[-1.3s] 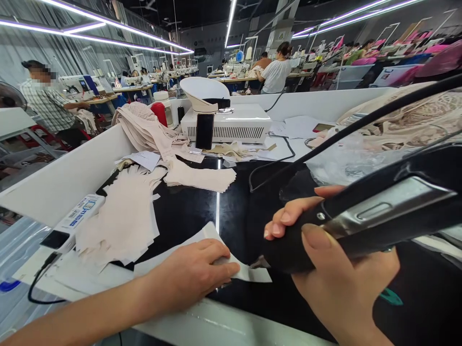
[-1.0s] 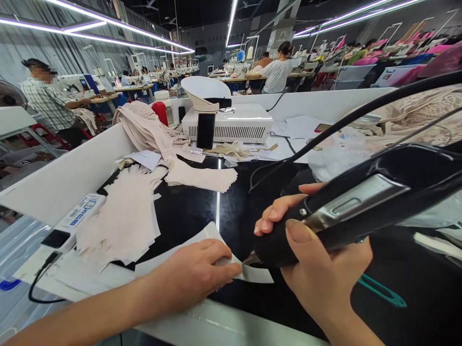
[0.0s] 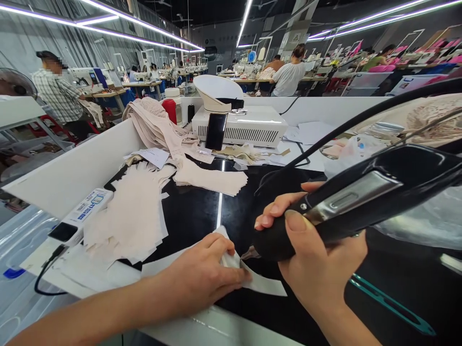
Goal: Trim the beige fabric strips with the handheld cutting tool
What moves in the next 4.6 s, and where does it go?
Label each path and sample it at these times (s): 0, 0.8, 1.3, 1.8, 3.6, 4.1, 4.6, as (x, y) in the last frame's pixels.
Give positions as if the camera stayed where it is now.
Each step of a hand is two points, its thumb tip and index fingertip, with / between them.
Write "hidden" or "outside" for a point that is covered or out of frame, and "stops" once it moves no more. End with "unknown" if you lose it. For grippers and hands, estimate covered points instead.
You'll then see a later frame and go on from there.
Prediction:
black handheld cutting tool: (348, 204) (324, 196) (350, 181) (380, 164) stops
beige fabric piece: (224, 245) (222, 244) (227, 269) (224, 210) (208, 179) stops
beige fabric piece: hidden hidden hidden hidden (175, 202) (212, 229) (191, 233)
left hand: (239, 281)/(249, 278) (234, 279)/(247, 272) (238, 260)/(234, 252) (225, 173)/(229, 168) (175, 193)/(174, 197) (217, 223)/(205, 220) (223, 220)/(195, 215)
right hand: (269, 196)/(299, 189) (260, 194)/(284, 193) unknown

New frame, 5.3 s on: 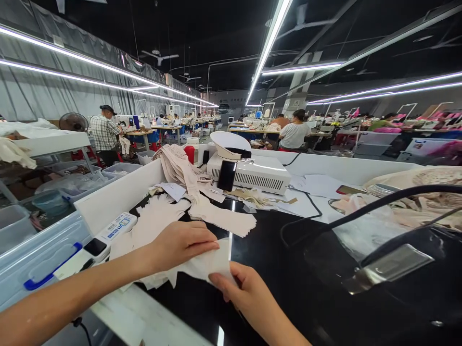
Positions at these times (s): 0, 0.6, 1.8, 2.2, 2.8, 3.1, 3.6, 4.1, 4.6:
black handheld cutting tool: (390, 274) (390, 274) (390, 274) (367, 273) (328, 272) (316, 265) (315, 267) stops
beige fabric piece: (209, 264) (233, 276) (232, 274) (230, 270) stops
left hand: (219, 245)/(214, 256) (229, 324)/(228, 301) (242, 317)/(231, 306) (249, 322)/(236, 316) (247, 315)/(243, 321) (249, 316)/(244, 324) (253, 314)/(244, 311) (239, 309)/(248, 322) (240, 314)/(248, 319)
right hand: (205, 267)/(218, 292) (263, 262)/(237, 246) unknown

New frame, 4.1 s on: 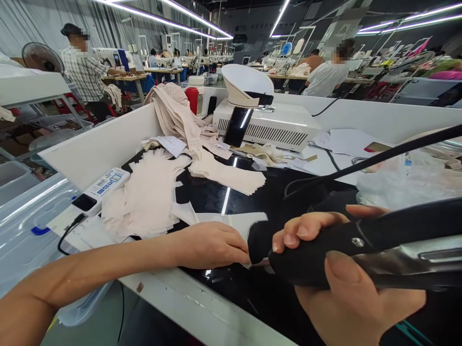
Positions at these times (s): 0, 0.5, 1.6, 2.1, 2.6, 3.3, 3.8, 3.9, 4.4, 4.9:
black handheld cutting tool: (390, 250) (388, 250) (390, 247) (391, 246) (419, 278) outside (460, 220) (454, 218) (450, 220) outside
beige fabric piece: (235, 224) (235, 224) (233, 225) (234, 224) (240, 243) (223, 275) (221, 273) stops
left hand: (238, 257)/(245, 266) (238, 261)/(244, 264) (237, 261)/(243, 266) (237, 262)/(244, 266) (235, 268)/(239, 269) (254, 260)/(264, 257) (248, 259)/(257, 254) stops
right hand: (321, 236)/(333, 210) (324, 233)/(339, 210) (322, 235)/(343, 208) (315, 230)/(341, 209) (331, 256)/(351, 230) (346, 207)/(379, 200) (344, 207)/(374, 202) (342, 207)/(375, 202) (347, 206)/(372, 199) (365, 218)/(383, 204)

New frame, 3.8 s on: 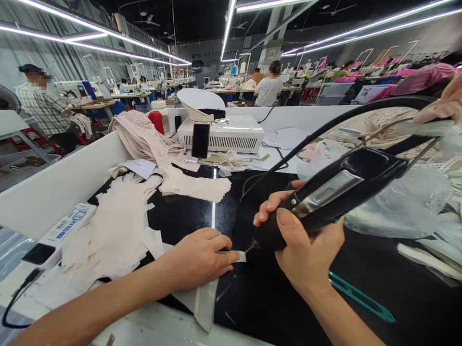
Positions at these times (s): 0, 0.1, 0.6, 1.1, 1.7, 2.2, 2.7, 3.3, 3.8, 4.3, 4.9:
black handheld cutting tool: (331, 194) (328, 193) (325, 195) (335, 202) (343, 197) (332, 200) (329, 199) (301, 191) (317, 193) (319, 205) (327, 204)
left hand: (229, 266)/(237, 258) (229, 266)/(237, 258) (228, 263)/(236, 257) (228, 263)/(237, 256) (222, 261)/(227, 256) (223, 261)/(220, 263) (218, 256)/(226, 261) (218, 256)/(228, 262) (218, 257)/(227, 262) (218, 257)/(228, 261) (219, 256)/(224, 263)
right hand: (268, 200)/(291, 190) (267, 200)/(292, 190) (268, 199)/(289, 188) (277, 207)/(293, 191) (275, 201)/(302, 191) (271, 205)/(296, 190) (264, 203)/(296, 191) (249, 200)/(268, 189) (258, 196)/(283, 188) (257, 207)/(277, 194) (263, 206)/(287, 194)

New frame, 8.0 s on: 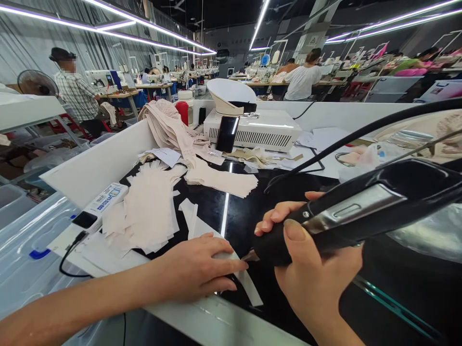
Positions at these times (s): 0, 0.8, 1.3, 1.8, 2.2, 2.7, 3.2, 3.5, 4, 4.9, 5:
black handheld cutting tool: (352, 211) (312, 202) (310, 191) (313, 190) (367, 213) (425, 239) (411, 240) (399, 239) (395, 239) (364, 220) (357, 220)
beige fabric piece: (217, 242) (216, 239) (216, 239) (222, 251) (230, 240) (232, 245) (231, 231) stops
left hand: (234, 286)/(245, 267) (232, 295)/(238, 268) (232, 294)/(240, 268) (206, 243)/(214, 255) (214, 242)/(219, 244) (222, 248)/(220, 244) (234, 255)/(237, 263) (250, 276)/(247, 286) (235, 266)/(251, 274) (233, 266)/(248, 272) (233, 266)/(248, 272)
right hand: (271, 205)/(304, 198) (256, 196)/(286, 185) (253, 191)/(276, 183) (258, 200)/(282, 191) (286, 213)/(317, 204) (340, 227)/(345, 210) (323, 222)/(334, 209) (317, 224)/(327, 210) (315, 225)/(327, 211) (296, 208)/(320, 196) (292, 206)/(315, 195)

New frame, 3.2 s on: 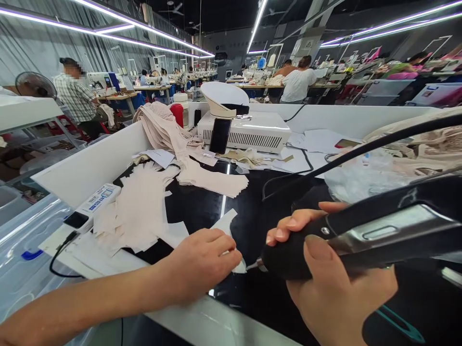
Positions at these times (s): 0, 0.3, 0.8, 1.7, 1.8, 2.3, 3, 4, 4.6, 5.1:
black handheld cutting tool: (375, 235) (365, 234) (362, 235) (337, 217) (331, 217) (326, 213) (324, 225) (318, 216) (315, 213) (314, 218)
beige fabric piece: (222, 231) (220, 235) (221, 231) (222, 232) (223, 232) (223, 236) (226, 256) (228, 267) (223, 281) (220, 278)
left hand: (225, 255)/(228, 263) (240, 275)/(237, 285) (226, 266)/(241, 273) (224, 266)/(239, 271) (223, 266)/(238, 272) (222, 270)/(240, 278) (237, 290)/(231, 276) (228, 293)/(237, 280) (219, 250)/(233, 255) (206, 240)/(225, 253)
right hand: (298, 220)/(313, 207) (292, 221)/(306, 208) (290, 222)/(306, 209) (277, 207)/(300, 195) (273, 204)/(296, 194) (270, 201)/(295, 193) (269, 213)/(291, 202) (264, 200)/(292, 195) (258, 202)/(287, 194) (257, 205)/(287, 197)

